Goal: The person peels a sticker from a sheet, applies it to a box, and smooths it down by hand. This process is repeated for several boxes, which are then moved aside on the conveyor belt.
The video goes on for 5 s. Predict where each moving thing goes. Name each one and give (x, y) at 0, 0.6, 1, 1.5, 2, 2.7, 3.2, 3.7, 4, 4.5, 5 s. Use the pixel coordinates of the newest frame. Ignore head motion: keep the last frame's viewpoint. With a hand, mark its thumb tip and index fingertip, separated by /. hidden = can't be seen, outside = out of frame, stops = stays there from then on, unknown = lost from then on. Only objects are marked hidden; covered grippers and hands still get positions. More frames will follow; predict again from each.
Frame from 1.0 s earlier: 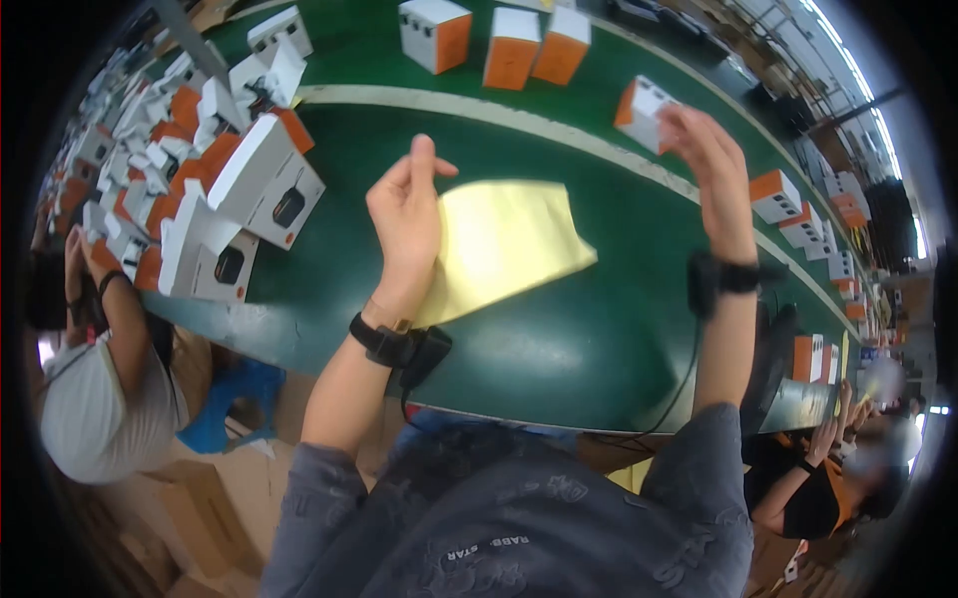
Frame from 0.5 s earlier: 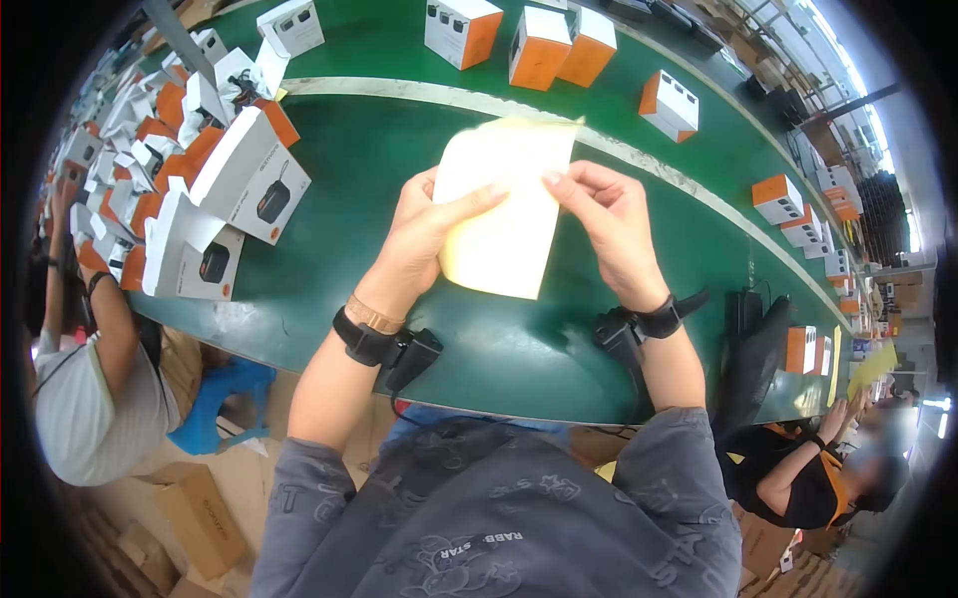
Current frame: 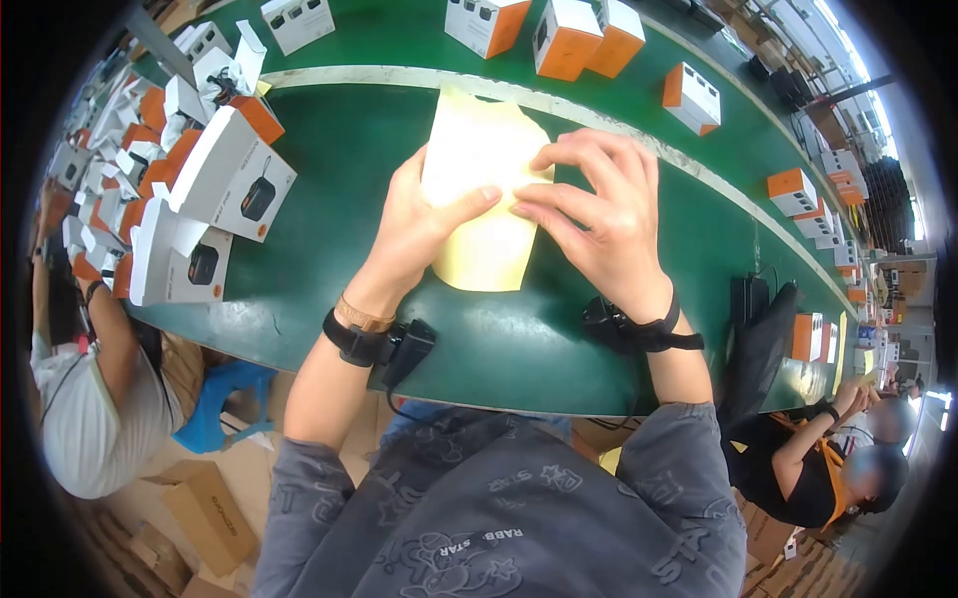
yellow sticker sheet: (484, 191) (480, 190) (490, 182) (489, 189) (492, 185) (492, 200) (505, 301) (498, 307) (497, 294) (516, 300) (536, 252)
white and orange product box: (298, 21) (298, 21) (298, 21) (298, 21) (298, 21) (298, 21) (298, 21) (298, 21) (298, 21) (594, 25) (586, 119)
clear round sticker: hidden hidden hidden hidden hidden (614, 108) (487, 11) outside outside outside (607, 20)
left hand: (498, 190)/(486, 148) (498, 190)/(482, 144) (492, 185)/(485, 146) (483, 182)/(484, 152) (488, 186)/(491, 146) (465, 205)/(484, 176) (502, 221)/(498, 214) (519, 217)/(521, 207) (516, 214)/(517, 205) (517, 221)/(523, 213) (526, 208)/(499, 116)
right hand: (530, 208)/(532, 191) (531, 206)/(528, 195) (533, 206)/(537, 196) (532, 213)/(529, 187) (531, 216)/(529, 195) (620, 107)/(623, 97) (547, 25)/outside outside outside (617, 24)/outside (587, 151)/(612, 25)

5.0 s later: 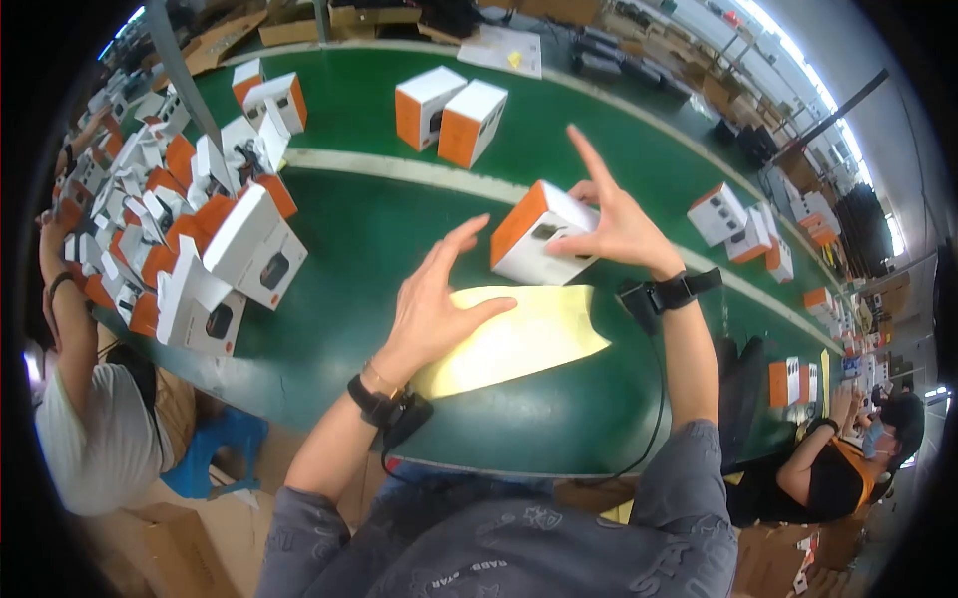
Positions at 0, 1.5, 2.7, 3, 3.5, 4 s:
yellow sticker sheet: (512, 335) (496, 426) (500, 423) (507, 415) stops
white and orange product box: (542, 235) (536, 333) stops
clear round sticker: (572, 129) (559, 280) (575, 265) (567, 302) (552, 324) (552, 303)
left hand: (504, 298)/(482, 221) (517, 358)/(528, 256) (516, 352)/(527, 287) (518, 341)/(527, 280) stops
right hand: (554, 248)/(577, 131) (566, 285)/(564, 277) (586, 267)/(590, 259) (570, 303)/(570, 295) (559, 329)/(563, 317) (563, 312)/(569, 298)

